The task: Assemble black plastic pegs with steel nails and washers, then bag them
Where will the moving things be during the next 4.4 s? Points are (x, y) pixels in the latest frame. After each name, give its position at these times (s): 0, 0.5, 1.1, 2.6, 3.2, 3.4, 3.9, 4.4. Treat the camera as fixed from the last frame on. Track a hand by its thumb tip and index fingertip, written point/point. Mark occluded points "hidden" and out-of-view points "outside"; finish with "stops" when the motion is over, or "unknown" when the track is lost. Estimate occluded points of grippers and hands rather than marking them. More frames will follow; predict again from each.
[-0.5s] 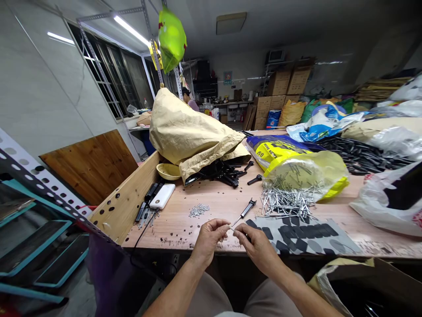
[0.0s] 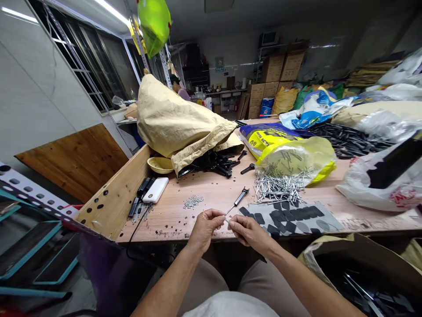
black plastic peg with steel nail and washer: (229, 223) (230, 219) (230, 218) (232, 221) (232, 221) (231, 220) (234, 221) (311, 206)
left hand: (227, 218)/(225, 216) (228, 217)/(226, 215) (224, 213)/(224, 212) (229, 219)/(227, 219) (229, 220)/(228, 217) (227, 216)/(230, 215) (228, 212)/(229, 210) (216, 214)/(212, 205)
right hand: (229, 221)/(232, 232) (231, 220)/(233, 229) (232, 220)/(229, 221) (232, 221)/(234, 229) (232, 220)/(234, 230) (232, 219)/(234, 229) (235, 221)/(237, 230) (310, 206)/(308, 207)

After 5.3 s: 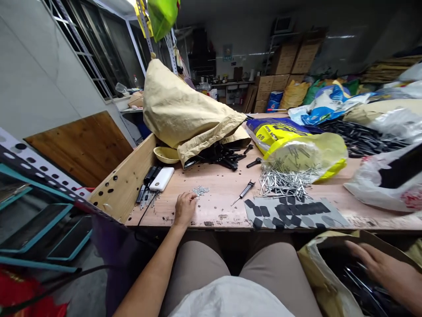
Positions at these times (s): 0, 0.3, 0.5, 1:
black plastic peg with steel nail: (245, 191) (245, 191) (245, 191) (233, 193)
left hand: (195, 199)/(199, 198) (203, 195)/(206, 195) (204, 194)/(206, 195) (210, 193)/(207, 194)

